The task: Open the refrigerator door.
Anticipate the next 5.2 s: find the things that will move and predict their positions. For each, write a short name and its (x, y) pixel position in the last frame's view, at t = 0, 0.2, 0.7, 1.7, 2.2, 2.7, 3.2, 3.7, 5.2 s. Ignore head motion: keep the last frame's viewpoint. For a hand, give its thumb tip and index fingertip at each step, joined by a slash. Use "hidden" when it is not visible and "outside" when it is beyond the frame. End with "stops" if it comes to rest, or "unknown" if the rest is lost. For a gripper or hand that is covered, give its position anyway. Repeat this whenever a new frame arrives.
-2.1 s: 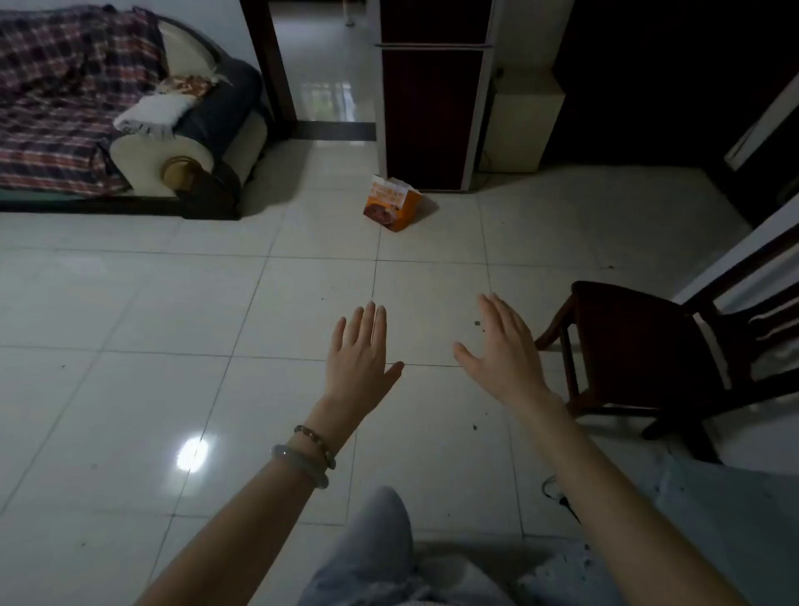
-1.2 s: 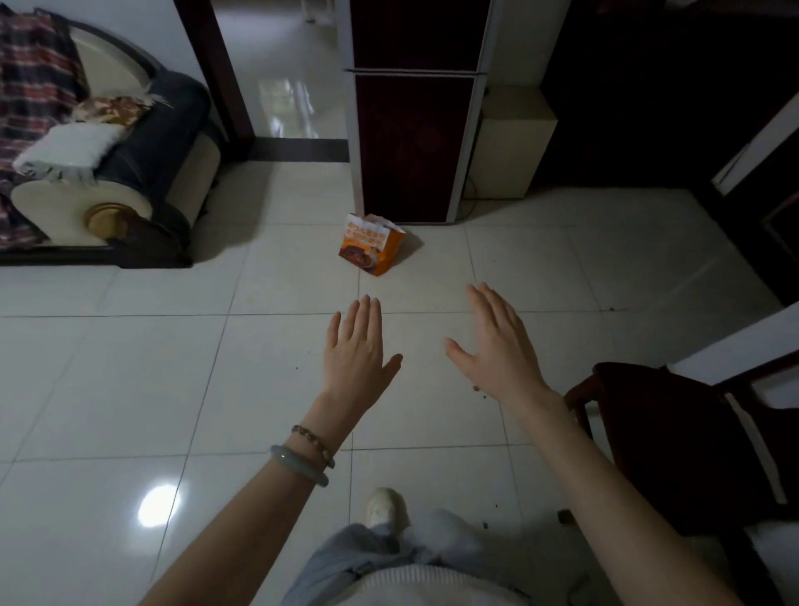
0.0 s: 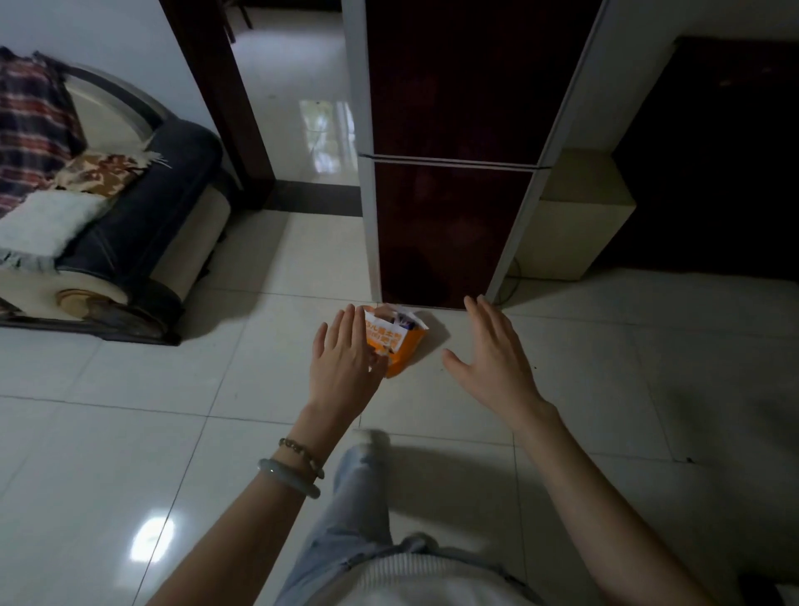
dark red upper refrigerator door: (472, 75) (472, 75) (472, 75) (472, 75) (472, 75) outside outside outside outside
left hand: (391, 351)/(357, 304) (388, 300)/(358, 252) (356, 195)/(337, 158) (361, 38)/outside outside outside (360, 13)/outside (368, 54)/outside (608, 99)/(630, 29)
right hand: (440, 345)/(471, 289) (420, 296)/(448, 247) (382, 192)/(404, 155) (396, 35)/outside outside outside (380, 10)/outside (389, 65)/outside (673, 174)/(752, 86)

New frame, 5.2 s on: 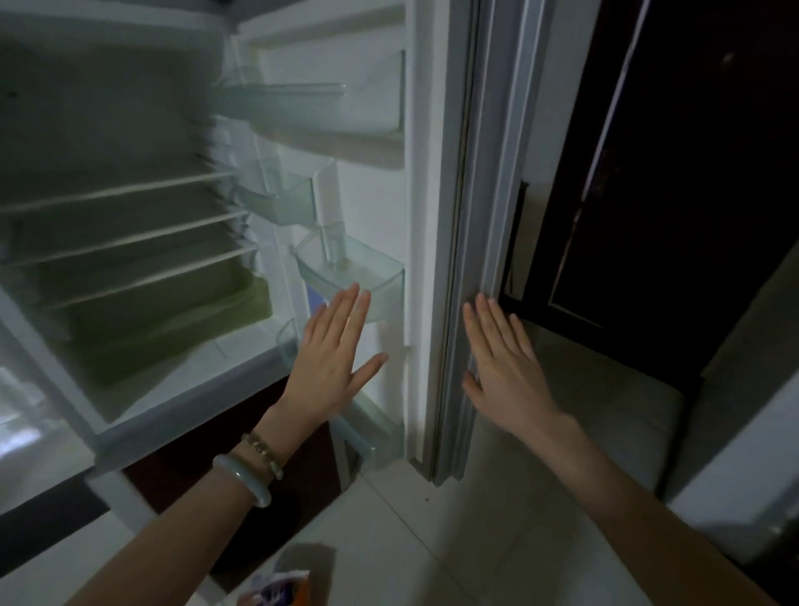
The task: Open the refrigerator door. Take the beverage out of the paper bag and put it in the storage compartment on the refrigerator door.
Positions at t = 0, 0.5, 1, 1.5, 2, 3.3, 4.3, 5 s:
dark red upper refrigerator door: (350, 212) (380, 185) (405, 175) (403, 169) stops
blue drink can: (277, 595) (277, 595) (277, 595) (277, 595) (277, 595) (277, 595) (288, 595) (242, 591)
left hand: (384, 350)/(361, 295) (438, 301)/(432, 255) (465, 272)/(473, 228) (472, 259)/(477, 214) (466, 261)/(475, 219) outside/(172, 595) (292, 600)/(283, 580) (251, 603)/(232, 582)
right hand: (467, 374)/(471, 305) (509, 346)/(523, 294) (519, 309)/(532, 264) (521, 286)/(531, 255) (522, 285)/(523, 269) (255, 519)/(243, 505) (296, 585)/(289, 574) (279, 597)/(271, 586)

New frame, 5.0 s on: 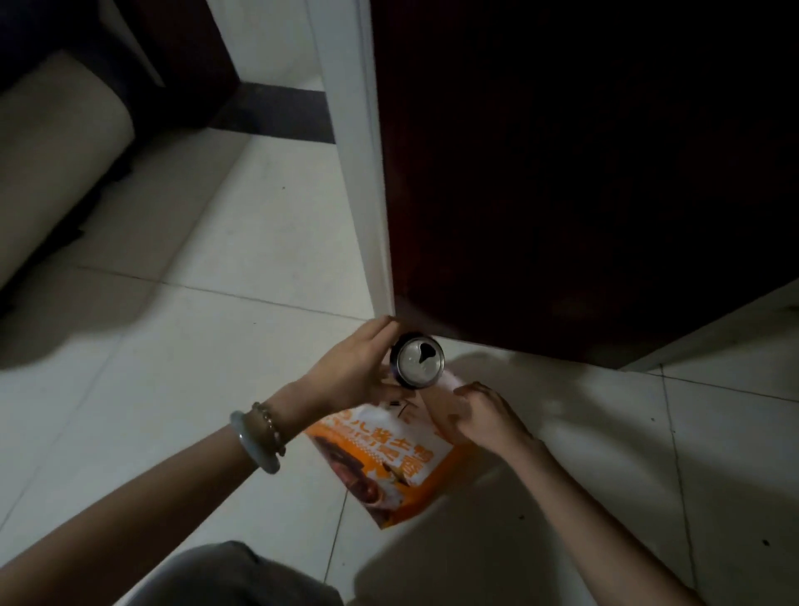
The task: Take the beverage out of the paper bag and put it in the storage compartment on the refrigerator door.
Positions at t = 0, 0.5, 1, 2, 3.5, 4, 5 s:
blue drink can: (416, 361) (372, 370) (374, 367) hidden hidden hidden hidden
left hand: (415, 394)/(413, 331) (377, 402)/(368, 337) (381, 396)/(372, 333) unknown
right hand: (450, 415)/(450, 386) (443, 457)/(444, 456) (432, 430)/(427, 432) unknown

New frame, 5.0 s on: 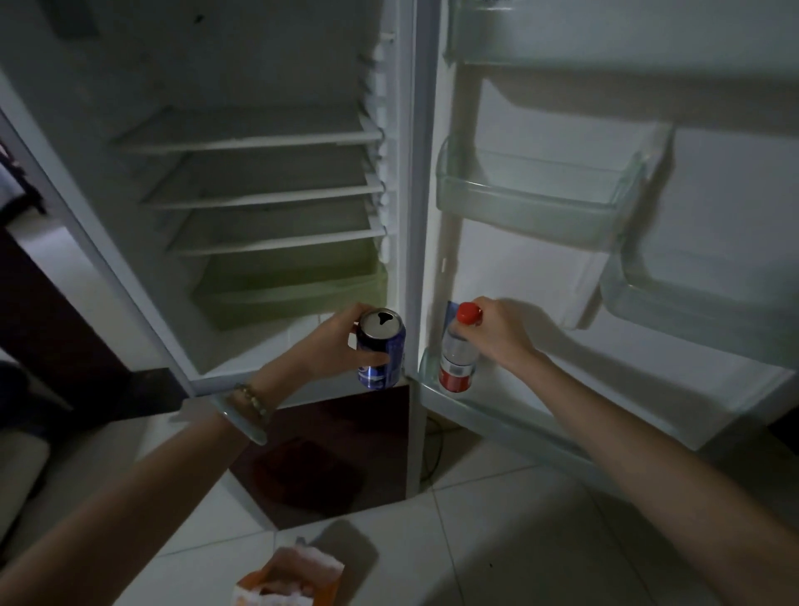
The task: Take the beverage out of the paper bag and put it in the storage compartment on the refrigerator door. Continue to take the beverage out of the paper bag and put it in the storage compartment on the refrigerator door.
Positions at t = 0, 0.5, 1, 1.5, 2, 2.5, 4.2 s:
blue drink can: (380, 349) (383, 349) (456, 297) (774, 223) outside (686, 252) hidden
left hand: (383, 358)/(379, 314) (383, 351)/(378, 316) (447, 311)/(443, 265) (761, 256)/(754, 171) (746, 267)/(734, 151) (647, 283)/(673, 225) outside/(170, 571)
right hand: (453, 329)/(465, 329) (449, 325)/(462, 327) (484, 293)/(479, 289) (748, 295)/outside outside (678, 263)/(710, 175) (304, 533)/(282, 502)

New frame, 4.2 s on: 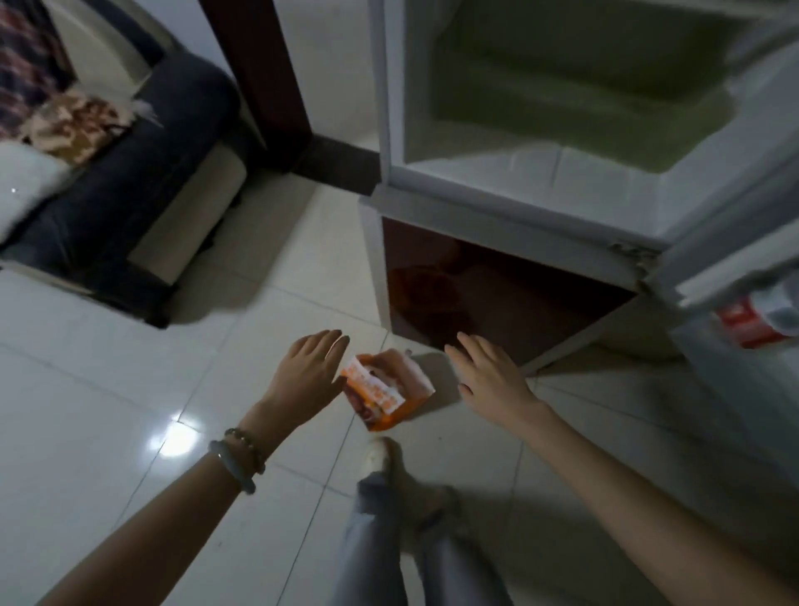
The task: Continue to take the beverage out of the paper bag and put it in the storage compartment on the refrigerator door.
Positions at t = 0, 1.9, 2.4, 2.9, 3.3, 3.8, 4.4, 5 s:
red-capped water bottle: hidden hidden hidden (368, 388) (348, 386) (363, 376) (441, 365) (782, 352)
white-capped clear bottle: hidden hidden hidden hidden (397, 384) (408, 370) (557, 380) outside

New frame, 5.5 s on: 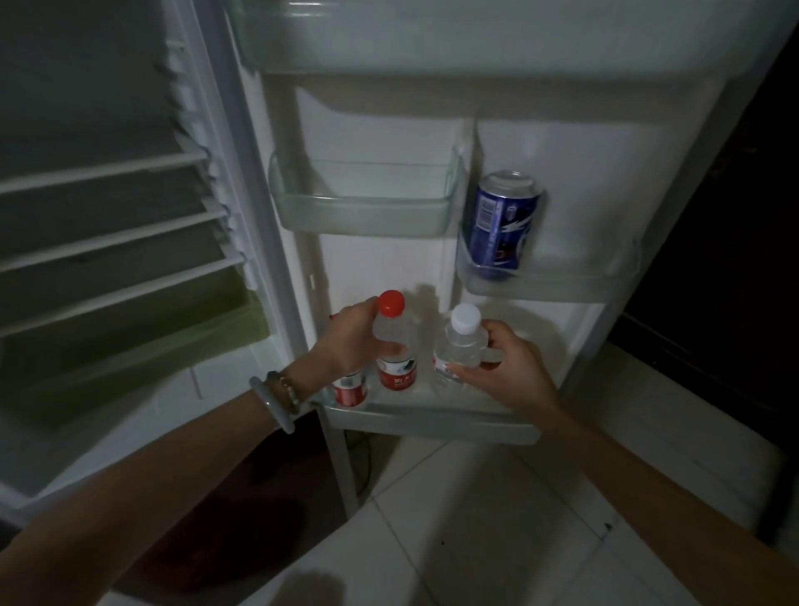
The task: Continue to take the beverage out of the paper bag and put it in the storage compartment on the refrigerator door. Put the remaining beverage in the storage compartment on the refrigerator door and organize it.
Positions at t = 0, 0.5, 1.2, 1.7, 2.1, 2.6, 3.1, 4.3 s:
red-capped water bottle: (395, 342) (390, 365) (387, 363) (381, 345) (381, 345) (381, 345) (381, 345) hidden
white-capped clear bottle: (458, 352) (438, 365) (448, 369) (517, 376) (531, 379) (528, 377) hidden hidden
left hand: (403, 353)/(393, 313) (403, 363)/(396, 343) (392, 359)/(389, 306) (406, 377)/(410, 327) (403, 397)/(411, 348) (392, 433)/(394, 374) outside/(157, 592) outside
right hand: (443, 368)/(466, 328) (428, 375)/(444, 349) (442, 381)/(459, 356) (504, 382)/(530, 364) (517, 385)/(543, 364) (442, 426)/(464, 376) (263, 580)/(232, 525) outside

